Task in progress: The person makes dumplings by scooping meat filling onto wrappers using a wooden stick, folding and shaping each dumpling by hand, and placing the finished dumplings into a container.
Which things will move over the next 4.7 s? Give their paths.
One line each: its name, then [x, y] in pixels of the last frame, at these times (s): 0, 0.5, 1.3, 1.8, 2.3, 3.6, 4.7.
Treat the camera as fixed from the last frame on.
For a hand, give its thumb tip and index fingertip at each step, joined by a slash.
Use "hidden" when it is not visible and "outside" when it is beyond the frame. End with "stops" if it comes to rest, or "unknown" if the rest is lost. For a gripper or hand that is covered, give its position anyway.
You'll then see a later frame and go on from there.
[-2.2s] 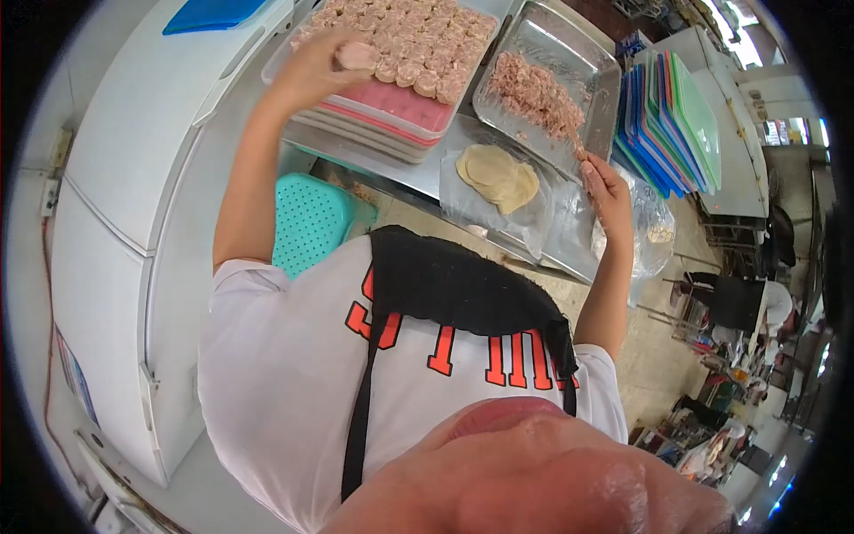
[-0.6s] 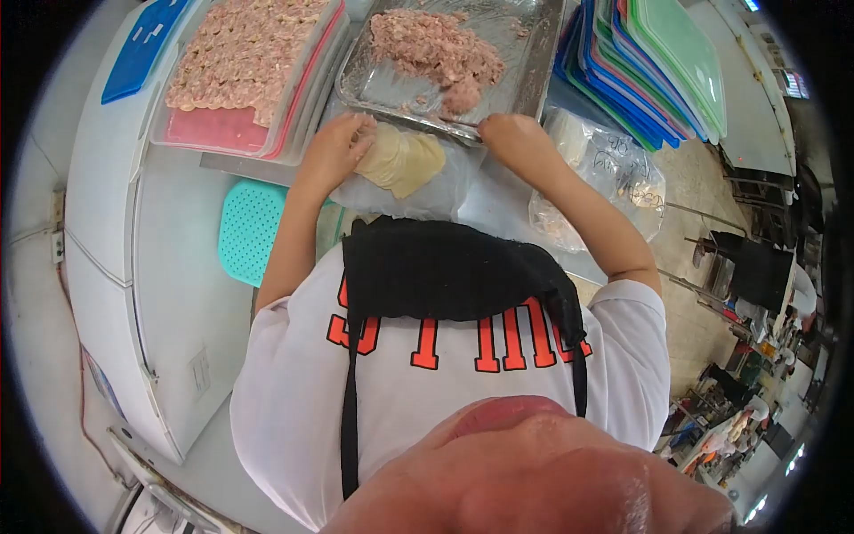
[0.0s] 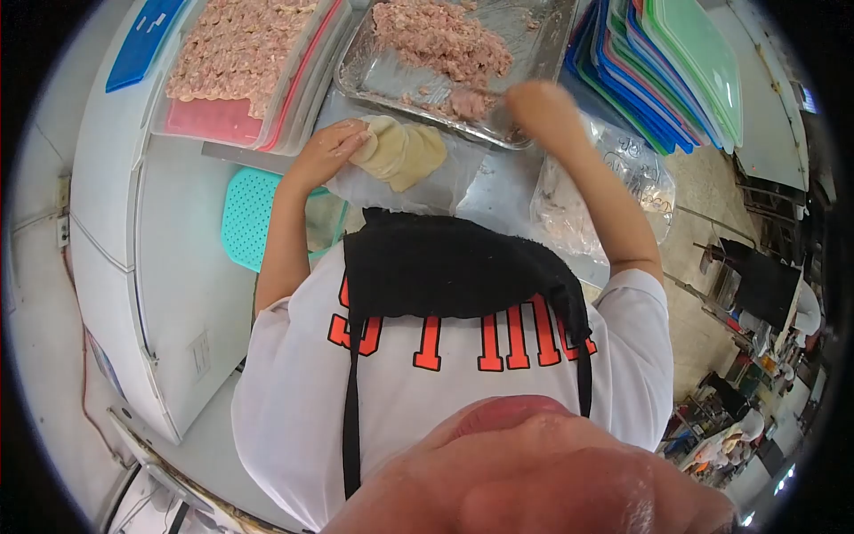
wooden spreading stick: [486, 92] [430, 108] [415, 58] [430, 61] [477, 69] [433, 67] [414, 112]
meat dumpling with round wrapper: [375, 139] [362, 136] [384, 52] [387, 55] [413, 49] [390, 59] [236, 125]
left hand: [366, 133]/[367, 132] [356, 126]/[364, 119] [328, 20]/[391, 17] [330, 13]/[396, 11] [432, 65]/[439, 15] [409, 75]/[411, 47] [240, 134]/[234, 71]
right hand: [513, 102]/[519, 103] [452, 116]/[460, 119] [436, 85]/[442, 83] [475, 92]/[478, 77] [516, 94]/[509, 82] [495, 90]/[492, 64] [418, 129]/[418, 113]

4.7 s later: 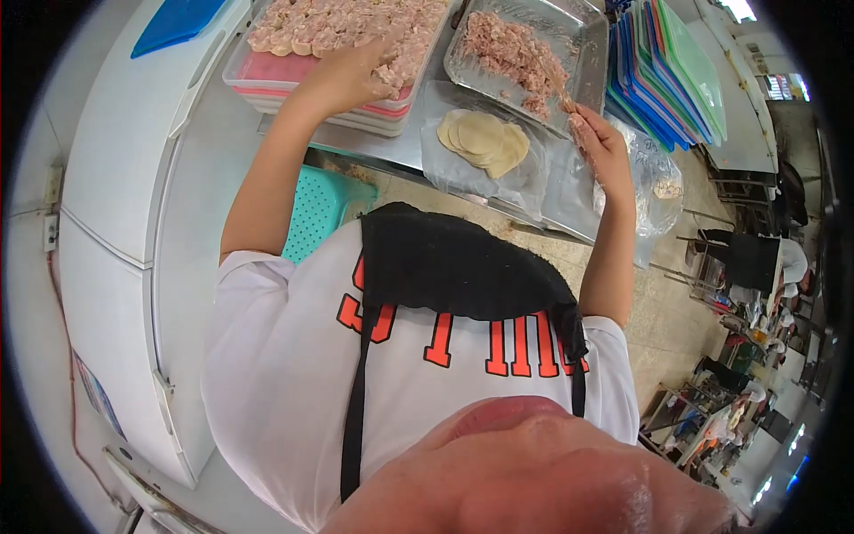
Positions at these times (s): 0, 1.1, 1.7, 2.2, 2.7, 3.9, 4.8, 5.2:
wooden spreading stick: [566, 103] [579, 91] [566, 107] [551, 104] [554, 100] [558, 76] [568, 95] [569, 90]
meat dumpling with round wrapper: hidden [500, 131] [531, 139] [542, 137] [486, 38] [522, 49] [533, 30] [539, 29]
left hand: [391, 87]/[401, 24] [494, 135]/[498, 116] [535, 147]/[532, 139] [552, 134]/[545, 130] [481, 38]/[470, 26] [493, 14]/[526, 26] [520, 8]/[528, 7] [524, 2]/[539, 9]
right hand: [574, 115]/[564, 104] [587, 98]/[590, 100] [589, 112]/[595, 117] [575, 110]/[575, 111] [584, 106]/[587, 110] [585, 95]/[582, 86] [577, 99]/[566, 107] [578, 96]/[567, 104]

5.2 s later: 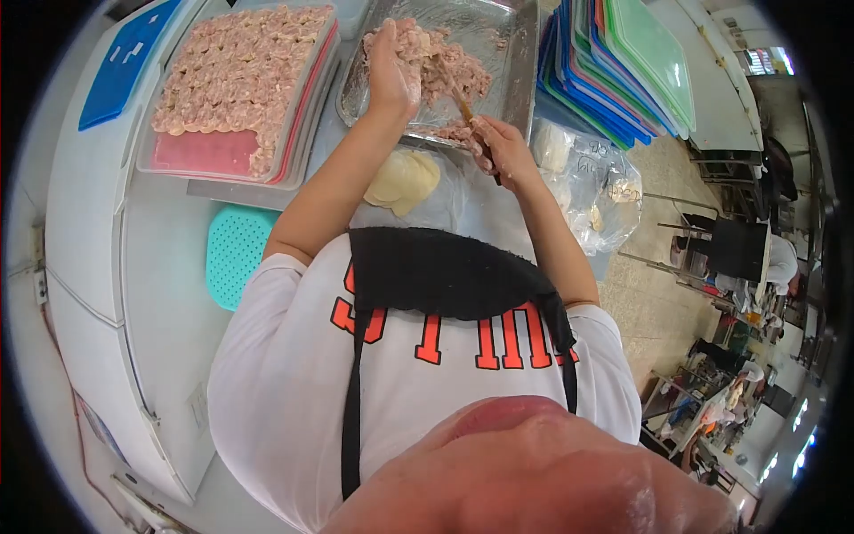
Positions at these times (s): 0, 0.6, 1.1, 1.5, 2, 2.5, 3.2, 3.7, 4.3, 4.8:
wooden spreading stick: [463, 109] [444, 80] [509, 91] [486, 73] [492, 88] [496, 85] [489, 96] [432, 118] [430, 148] [404, 149]
meat dumpling with round wrapper: [411, 47] [404, 62] [439, 69] [424, 77] [427, 74] [433, 78] [407, 91] [222, 116] [243, 154] [240, 155]
left hand: [382, 21]/[412, 20] [377, 23]/[418, 27] [461, 79]/[457, 26] [444, 85]/[433, 67] [445, 89]/[442, 48] [457, 99]/[444, 59] [429, 113]/[419, 73] [230, 140]/[225, 104] [251, 141]/[237, 95] [241, 146]/[239, 97]
right hand: [476, 114]/[463, 127] [486, 112]/[484, 94] [538, 108]/[527, 102] [518, 98]/[512, 80] [529, 105]/[517, 91] [537, 99]/[528, 84] [533, 116]/[525, 99] [453, 134]/[447, 114] [439, 187]/[434, 169] [418, 180]/[411, 167]

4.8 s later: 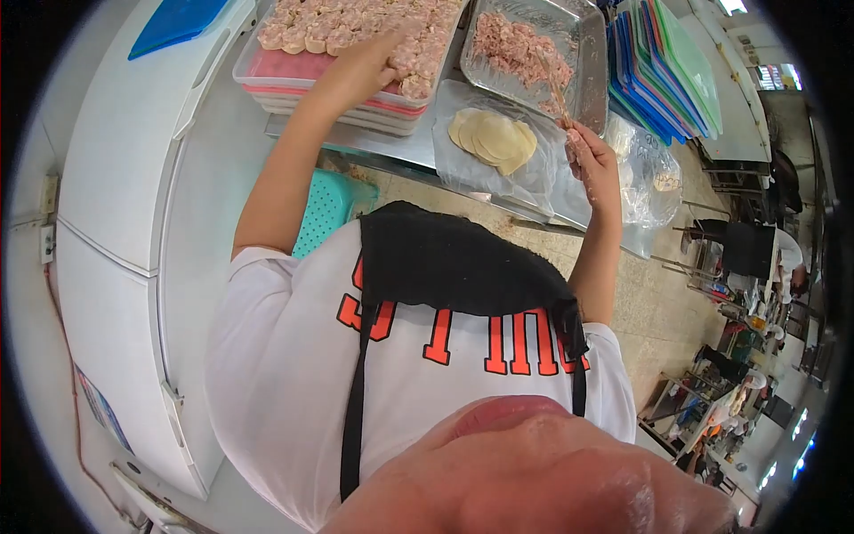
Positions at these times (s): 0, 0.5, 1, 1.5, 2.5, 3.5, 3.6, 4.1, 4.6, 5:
wooden spreading stick: [559, 104] [592, 113] [561, 114] [562, 113] [503, 88] [565, 74] [575, 81] [573, 67] [593, 88] [578, 56]
meat dumpling with round wrapper: hidden hidden hidden [507, 134] [500, 133] [522, 50] [514, 49] [526, 46] [561, 63] [531, 51]
left hand: [396, 68]/[410, 21] [391, 40]/[391, 10] [523, 141]/[522, 130] [516, 122]/[512, 114] [507, 120]/[510, 114] [499, 13]/[523, 23] [493, 15]/[514, 23] [512, 7]/[533, 17] [583, 88]/[585, 69] [555, 60]/[540, 55]
right hand: [573, 129]/[559, 120] [609, 119]/[613, 123] [575, 118]/[580, 119] [576, 110]/[575, 118] [520, 87]/[527, 91] [586, 91]/[579, 82] [594, 96]/[588, 86] [605, 87]/[599, 76] [615, 101]/[601, 91] [605, 79]/[599, 64]

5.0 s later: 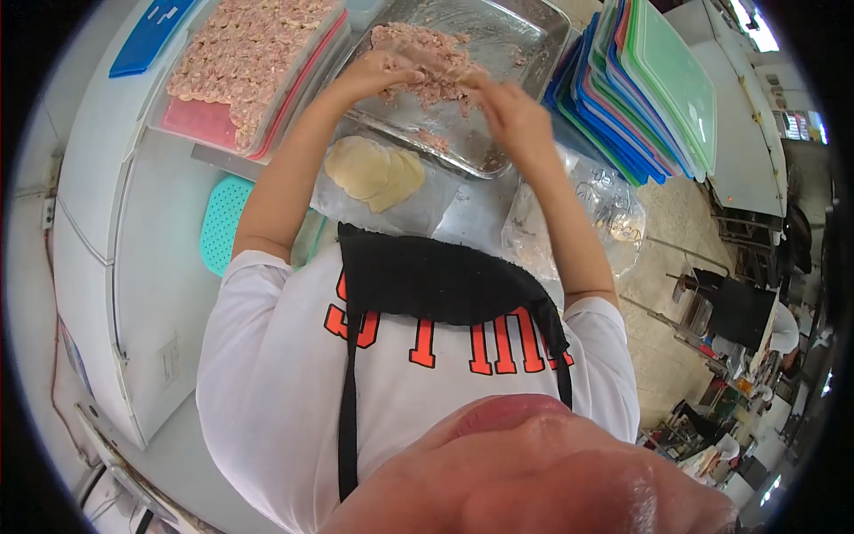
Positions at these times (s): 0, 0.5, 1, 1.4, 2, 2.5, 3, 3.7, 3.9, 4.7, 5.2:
wooden spreading stick: [443, 67] [447, 91] [485, 81] [411, 104] [358, 109] [384, 95] [475, 115] [472, 91] [435, 135] [398, 125] [397, 108]
meat dumpling with round wrapper: [400, 68] [413, 71] [395, 73] [251, 70] [222, 109] [226, 106] hidden hidden hidden hidden hidden
meat dumpling with round wrapper: hidden hidden hidden hidden hidden hidden hidden [365, 159] [357, 162] [324, 151] [323, 136]
left hand: [420, 76]/[413, 71] [431, 94]/[445, 49] [412, 100]/[415, 57] [257, 103]/[262, 53] [217, 115]/[212, 77] [212, 105]/[217, 71] [213, 97]/[208, 71] [362, 175]/[360, 165] [352, 156]/[355, 149] [324, 152]/[338, 139] [314, 106]/[339, 110]
right hand: [484, 92]/[483, 73] [492, 121]/[484, 103] [517, 115]/[514, 96] [428, 130]/[433, 109] [370, 153]/[379, 139] [398, 133]/[397, 127] [488, 124]/[499, 126] [501, 103]/[507, 103] [469, 137]/[479, 137] [419, 129]/[428, 134] [412, 118]/[416, 131]

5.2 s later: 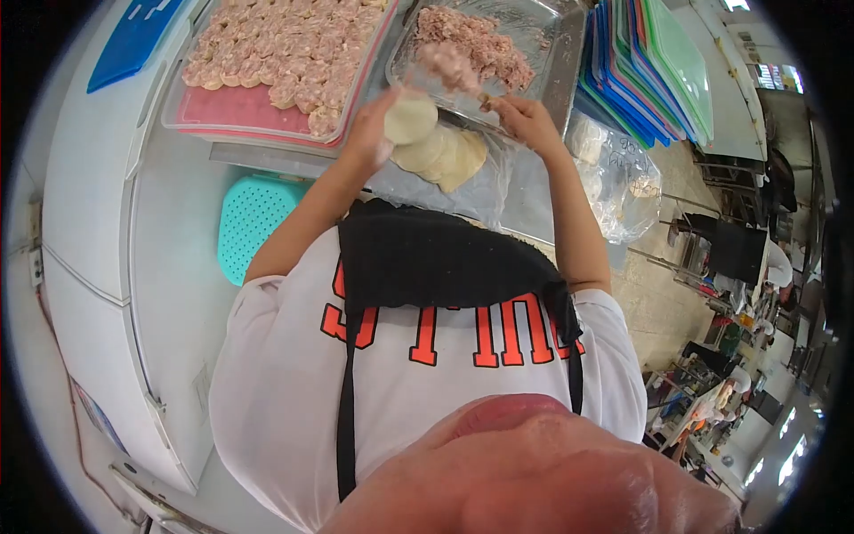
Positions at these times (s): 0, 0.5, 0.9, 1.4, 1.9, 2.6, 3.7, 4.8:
wooden spreading stick: [472, 91] [508, 74] [525, 75] [500, 65] [540, 81] [558, 82] [465, 87] [491, 118]
meat dumpling with round wrapper: [410, 119] [446, 57] [451, 47] [462, 46] [496, 58] [492, 60] [378, 76] [258, 99]
left hand: [400, 87]/[423, 92] [428, 21]/[451, 24] [431, 16]/[446, 19] [438, 6]/[464, 16] [517, 86]/[520, 48] [514, 75]/[501, 47] [404, 101]/[406, 33] [265, 90]/[254, 47]
right hand: [492, 101]/[490, 113] [539, 102]/[539, 91] [538, 82]/[538, 75] [537, 88]/[532, 72] [570, 103]/[556, 91] [579, 97]/[572, 86] [520, 112]/[511, 84] [502, 151]/[497, 135]

